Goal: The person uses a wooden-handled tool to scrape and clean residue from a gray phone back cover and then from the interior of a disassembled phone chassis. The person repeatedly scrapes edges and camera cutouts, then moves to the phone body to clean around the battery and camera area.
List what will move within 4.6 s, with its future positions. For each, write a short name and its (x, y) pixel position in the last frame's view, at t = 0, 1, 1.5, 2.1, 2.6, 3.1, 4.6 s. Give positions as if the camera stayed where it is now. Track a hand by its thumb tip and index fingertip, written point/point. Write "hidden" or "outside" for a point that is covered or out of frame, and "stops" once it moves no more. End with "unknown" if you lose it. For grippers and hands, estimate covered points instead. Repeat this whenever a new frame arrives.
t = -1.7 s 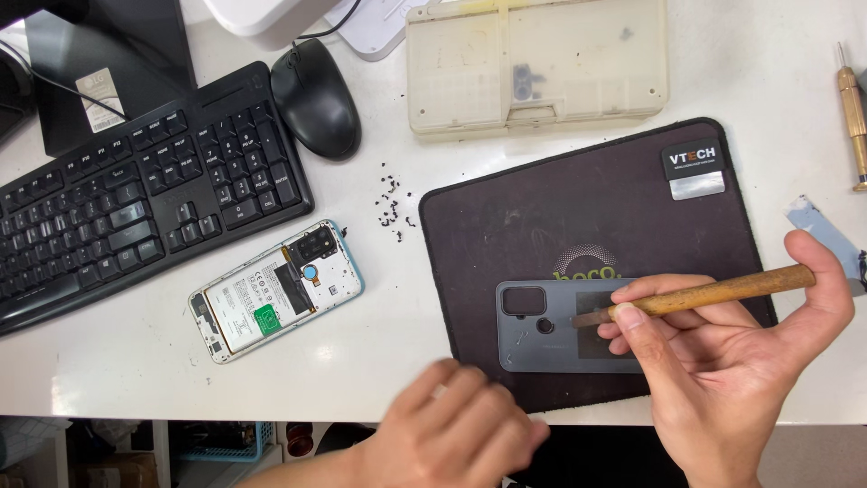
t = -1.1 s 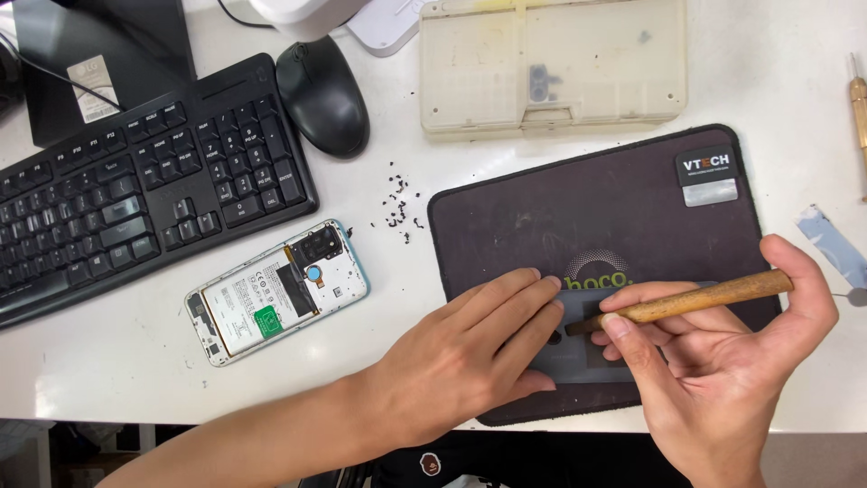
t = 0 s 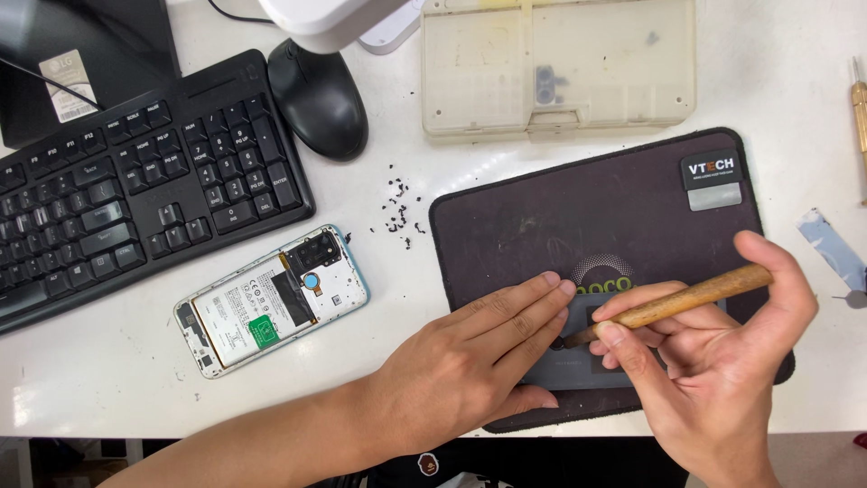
wooden-handled scraper: (669, 306) (679, 310) (670, 313) (658, 311) (657, 311) (753, 347) (708, 321)
gray phone back cover: (625, 340) (627, 343) (624, 344) (623, 344) (621, 344) (650, 347) (627, 291)
left hand: (551, 409)/(562, 313) (554, 412)/(560, 314) (554, 412)/(560, 315) (551, 412)/(561, 317) (550, 413)/(557, 315) (547, 416)/(554, 329) (561, 389)/(573, 324)
right hand: (619, 320)/(732, 239) (623, 319)/(738, 246) (621, 324)/(730, 248) (610, 325)/(705, 254) (610, 325)/(702, 257) (682, 345)/(710, 328) (647, 324)/(776, 267)

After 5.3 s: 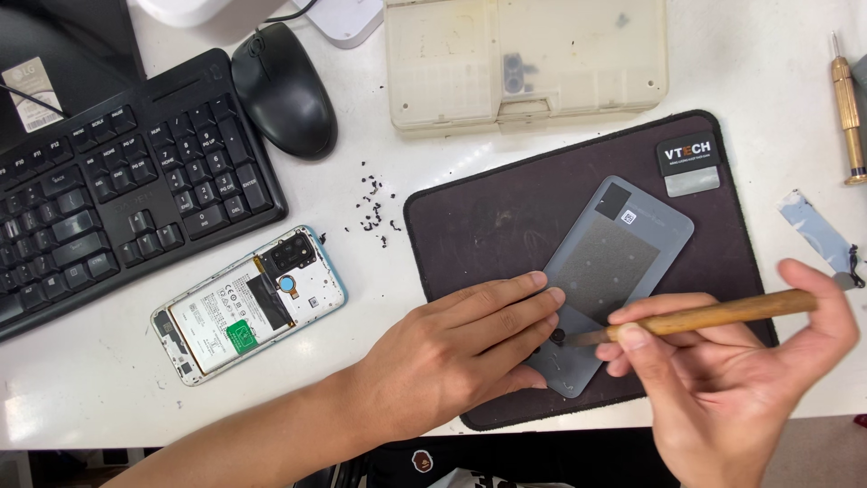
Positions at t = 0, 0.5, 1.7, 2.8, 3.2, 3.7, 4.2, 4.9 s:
wooden-handled scraper: (691, 320) (670, 319) (708, 350) (718, 355) (713, 354) (713, 352) stops
gray phone back cover: (600, 286) (600, 287) (557, 288) (560, 289) (560, 288) (556, 291) stops
left hand: (539, 387)/(549, 323) (542, 389)/(551, 324) (542, 400)/(563, 344) (556, 402)/(566, 343) stops
right hand: (634, 322)/(769, 262) (618, 320)/(734, 265) (643, 334)/(775, 304) (657, 335)/(793, 312) (652, 335)/(782, 306) (652, 334)/(781, 311) (652, 332)/(785, 307) (653, 329)/(775, 310)

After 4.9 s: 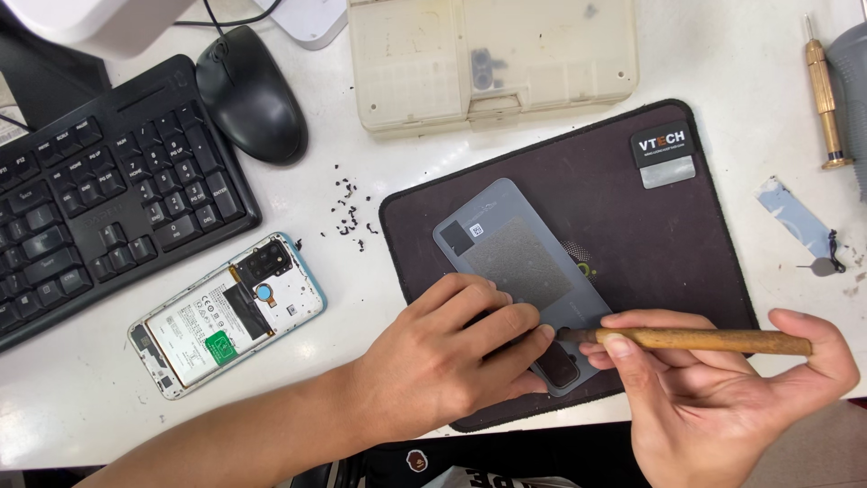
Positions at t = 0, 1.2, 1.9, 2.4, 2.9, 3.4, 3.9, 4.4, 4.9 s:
wooden-handled scraper: (687, 339) (718, 339) (697, 345) (684, 341) (679, 335) (713, 341) (726, 343) (737, 348) (808, 328)
gray phone back cover: (530, 286) (529, 290) (529, 290) (532, 283) (529, 283) (534, 285) (529, 287) (547, 280) (548, 277)
left hand: (538, 392)/(547, 336) (435, 283)/(417, 275) (494, 350)/(525, 325) (522, 371)/(531, 328) (518, 371)/(529, 330) (536, 356)/(542, 342) (551, 361)/(531, 357) (332, 226)/(328, 212) (545, 374)/(587, 301)
right hand: (633, 321)/(753, 299) (663, 329)/(810, 287) (638, 328)/(771, 295) (626, 318)/(752, 298) (622, 317)/(744, 294) (655, 325)/(808, 282) (667, 329)/(810, 296) (677, 334)/(827, 293) (754, 318)/(749, 322)

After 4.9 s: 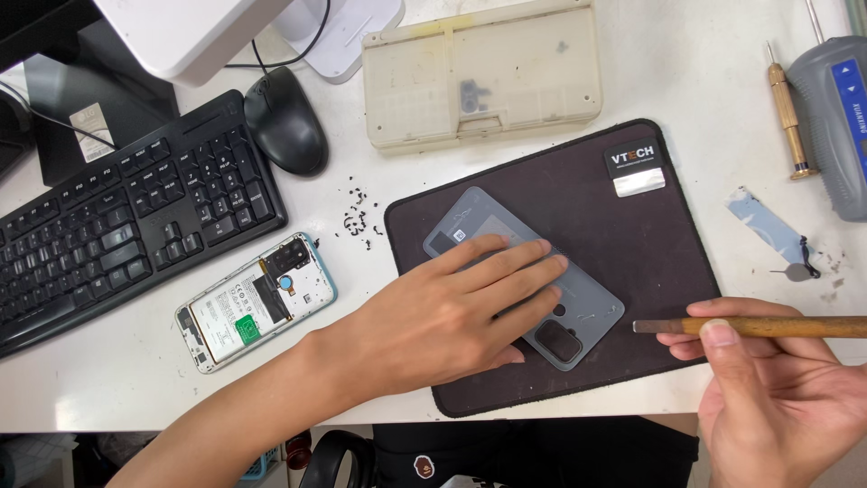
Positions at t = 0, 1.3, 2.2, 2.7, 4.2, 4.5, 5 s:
wooden-handled scraper: (759, 327) (750, 328) (617, 307) (625, 305) (609, 300) stops
gray phone back cover: (524, 278) (575, 320) (583, 319) (589, 321) (582, 320) stops
left hand: (515, 359)/(549, 293) (549, 422)/(561, 385) (532, 395)/(501, 342) stops
right hand: (711, 318)/(708, 323) (691, 320)/(694, 317) (568, 313)/(664, 252) (576, 309)/(685, 242) (559, 311)/(654, 242) (560, 310)/(654, 238) (564, 308)/(661, 238)

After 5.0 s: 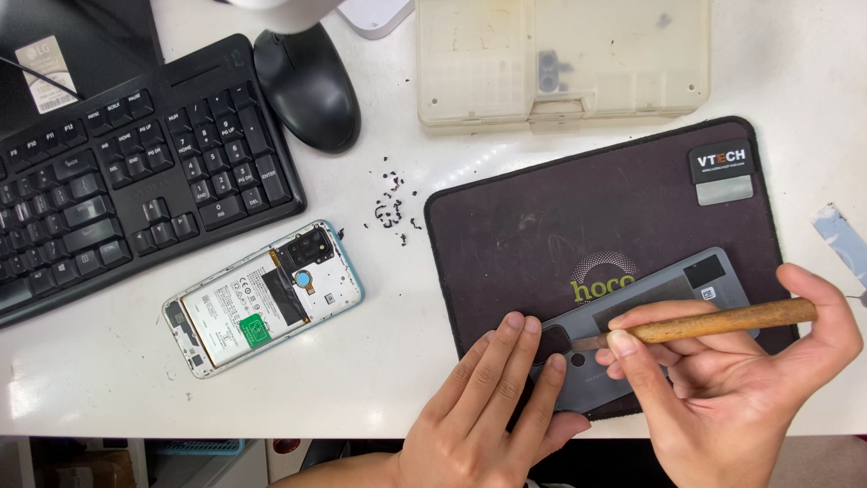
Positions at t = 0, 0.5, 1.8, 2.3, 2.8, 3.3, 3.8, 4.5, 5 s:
wooden-handled scraper: (695, 327) (690, 322) (726, 321) (716, 321) (746, 358) (622, 389) (611, 401) (631, 376) (639, 380)
gray phone back cover: (642, 338) (643, 338) (644, 347) (632, 354) (627, 360) (637, 339) (645, 320) (637, 314) (638, 315)
left hand: (588, 427)/(553, 364) (589, 427)/(554, 360) (548, 386)/(547, 365) (557, 400)/(579, 385) (562, 400)/(558, 383) (527, 429)/(582, 370) (568, 436)/(588, 364) (569, 428)/(591, 370) (593, 372)/(589, 355)
right hand: (631, 328)/(770, 264) (629, 328)/(764, 262) (675, 326)/(813, 250) (661, 329)/(804, 250) (709, 363)/(828, 258) (591, 404)/(615, 362) (594, 370)/(613, 361) (603, 371)/(622, 361) (610, 374)/(621, 359)

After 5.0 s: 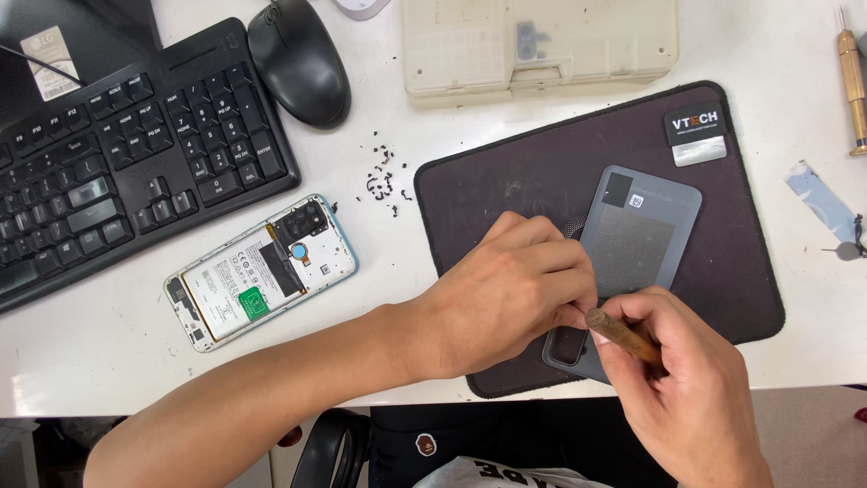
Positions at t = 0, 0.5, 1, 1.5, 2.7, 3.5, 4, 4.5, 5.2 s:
wooden-handled scraper: (627, 339) (612, 323) (622, 328) (634, 331) (606, 318) (623, 326) (626, 333) (603, 338) (614, 338)
gray phone back cover: (623, 275) (627, 270) (625, 272) (630, 272) (629, 264) (631, 262) stops
left hand: (581, 329)/(577, 313) (585, 324)/(584, 299) (555, 332)/(594, 296) (573, 319)/(576, 302) (551, 312)/(573, 264) (557, 335)/(561, 305) (566, 314)/(568, 294) (571, 303)/(559, 290) (548, 326)/(560, 279)
right hand: (599, 335)/(609, 320) (576, 320)/(586, 311) (587, 316)/(598, 318) (599, 313)/(608, 321) (574, 306)/(585, 294) (586, 308)/(596, 299) (581, 320)/(593, 287) (566, 342)/(578, 318) (567, 315)/(578, 300)

